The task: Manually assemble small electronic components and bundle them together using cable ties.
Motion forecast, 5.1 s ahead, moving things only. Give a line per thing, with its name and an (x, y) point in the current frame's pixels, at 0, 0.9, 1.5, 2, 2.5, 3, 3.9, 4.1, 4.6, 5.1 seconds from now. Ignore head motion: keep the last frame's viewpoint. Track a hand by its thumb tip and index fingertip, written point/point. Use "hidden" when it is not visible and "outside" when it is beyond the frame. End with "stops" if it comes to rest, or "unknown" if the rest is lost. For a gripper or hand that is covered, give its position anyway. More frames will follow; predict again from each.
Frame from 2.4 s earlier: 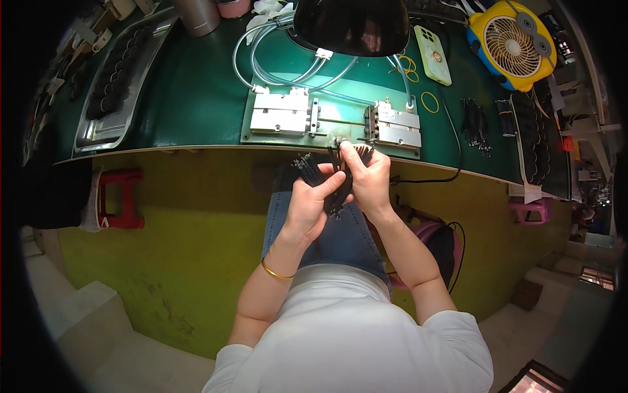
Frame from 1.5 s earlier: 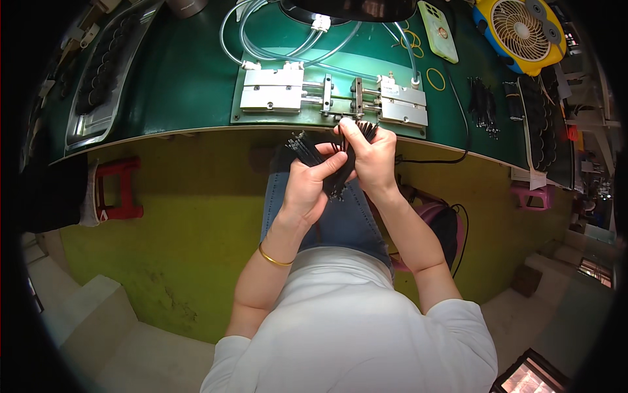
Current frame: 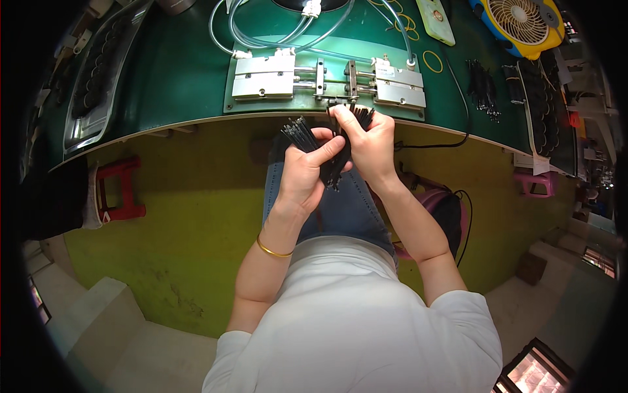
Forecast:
bundle of thin black strips: (305, 140) (307, 140) (307, 140) (305, 156) (308, 225) (307, 243) (299, 246) (297, 243) (335, 264) (296, 235)
smaller bundle of thin black strips: (359, 124) (359, 125) (359, 121) (354, 167) (383, 257) (390, 258) (391, 268) (386, 262) (381, 257) (387, 254)
left hand: (339, 140)/(337, 138) (337, 137)/(335, 139) (343, 137)/(339, 137) (339, 153)/(339, 155) (350, 227)/(353, 225) (355, 239)/(359, 234) (347, 242)/(348, 236) (343, 240)/(351, 222) (340, 237)/(365, 228) (346, 236)/(344, 226)
right hand: (337, 110)/(333, 118) (337, 111)/(330, 118) (339, 108)/(333, 117) (346, 133)/(342, 147) (358, 254)/(361, 255) (365, 245)/(362, 254) (366, 257)/(363, 269) (360, 250)/(356, 260) (354, 246)/(349, 250) (361, 235)/(359, 248)

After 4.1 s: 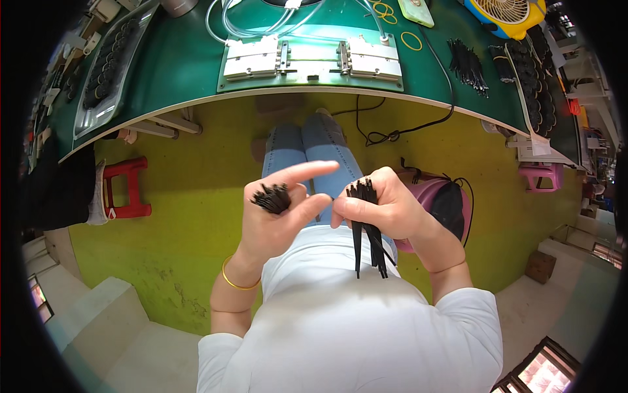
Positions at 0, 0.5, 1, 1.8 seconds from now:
bundle of thin black strips: (274, 199) (312, 222) (275, 194) (267, 188)
left hand: (321, 198)/(326, 177) (318, 196)/(340, 181) (325, 196)/(322, 184) (318, 187)/(312, 171)
right hand: (337, 207)/(336, 221) (333, 205)/(329, 211) (338, 190)/(338, 207) (345, 171)/(348, 200)

